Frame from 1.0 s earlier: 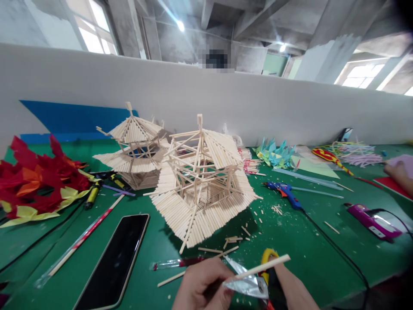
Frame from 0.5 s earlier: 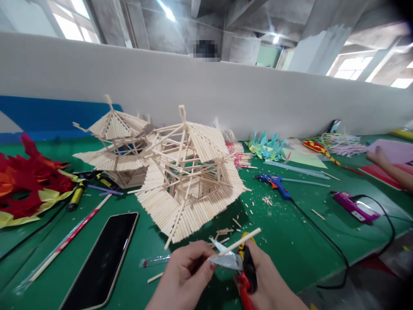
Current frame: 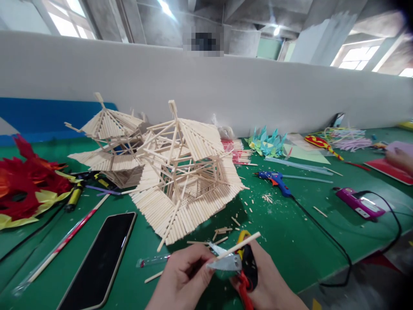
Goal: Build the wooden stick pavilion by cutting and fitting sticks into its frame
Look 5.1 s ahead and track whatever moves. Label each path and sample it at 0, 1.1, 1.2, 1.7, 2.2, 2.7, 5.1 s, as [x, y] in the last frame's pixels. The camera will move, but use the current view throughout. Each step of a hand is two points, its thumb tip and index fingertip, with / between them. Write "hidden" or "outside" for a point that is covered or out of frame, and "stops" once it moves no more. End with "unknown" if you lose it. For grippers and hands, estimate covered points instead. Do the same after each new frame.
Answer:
scissors with red and yellow handles: [241, 265] [241, 271] [242, 272] [243, 275] [244, 275] [242, 276] [270, 221]
wooden stick: [237, 246] [237, 251] [238, 252] [238, 254] [240, 251] [237, 250] [233, 259]
left hand: [218, 262]/[219, 276] [203, 273]/[214, 275] [202, 273]/[213, 272] [205, 274]/[216, 282] [208, 271]/[217, 277] stops
right hand: [237, 275]/[237, 260] [238, 289]/[232, 252] [237, 287]/[231, 251] [237, 287]/[233, 258] [234, 284]/[235, 265] [239, 288]/[234, 267] [267, 251]/[262, 235]

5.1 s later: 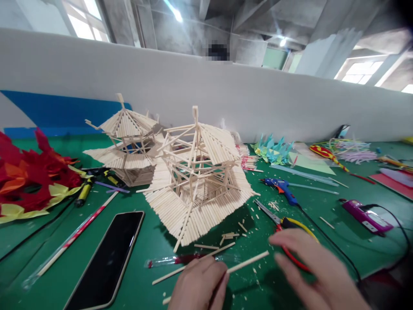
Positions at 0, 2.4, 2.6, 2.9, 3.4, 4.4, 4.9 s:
wooden stick: [245, 263] hidden hidden hidden [262, 237] hidden hidden
short wooden stick offcut: hidden hidden hidden [233, 224] [246, 214] stops
right hand: [282, 257]/[276, 241] [254, 240]/[249, 248] [282, 215]/[274, 213] [288, 211]/[282, 207] [265, 231]/[259, 224] [325, 230]/[316, 225] [290, 205]/[284, 199]

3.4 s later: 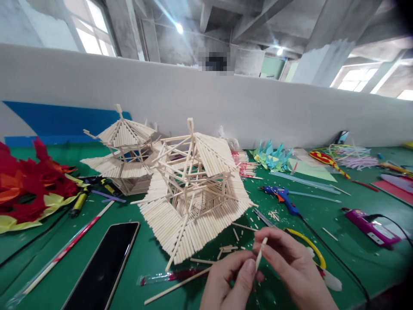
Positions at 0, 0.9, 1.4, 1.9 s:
wooden stick: [260, 255] hidden hidden [170, 213]
right hand: [262, 249]/[256, 239] [328, 244]/[318, 239] [289, 218]/[284, 211] [277, 209]/[273, 225]

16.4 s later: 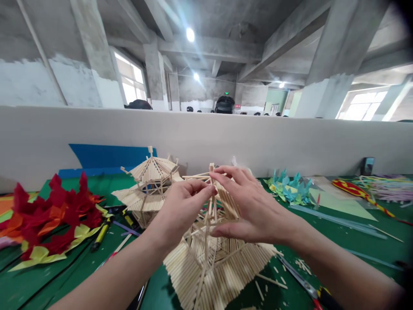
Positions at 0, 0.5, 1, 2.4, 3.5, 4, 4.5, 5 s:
left hand: [220, 187]/[221, 198] [208, 200]/[216, 198] [207, 208]/[221, 202] [208, 210]/[224, 204] [204, 209]/[221, 202] stops
right hand: [214, 233]/[211, 174] [225, 233]/[217, 182] [225, 227]/[215, 182] [225, 225]/[217, 176] [224, 223]/[219, 176] [225, 221]/[220, 177] stops

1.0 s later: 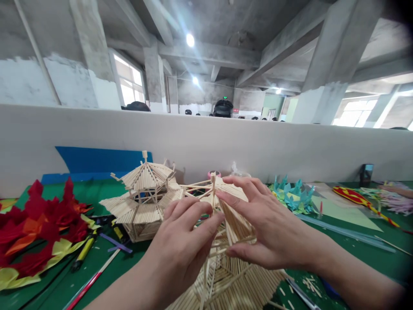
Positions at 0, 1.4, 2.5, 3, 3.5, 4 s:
right hand: [230, 253]/[217, 195] [229, 250]/[219, 188] [229, 246]/[222, 187] [230, 244]/[223, 189] stops

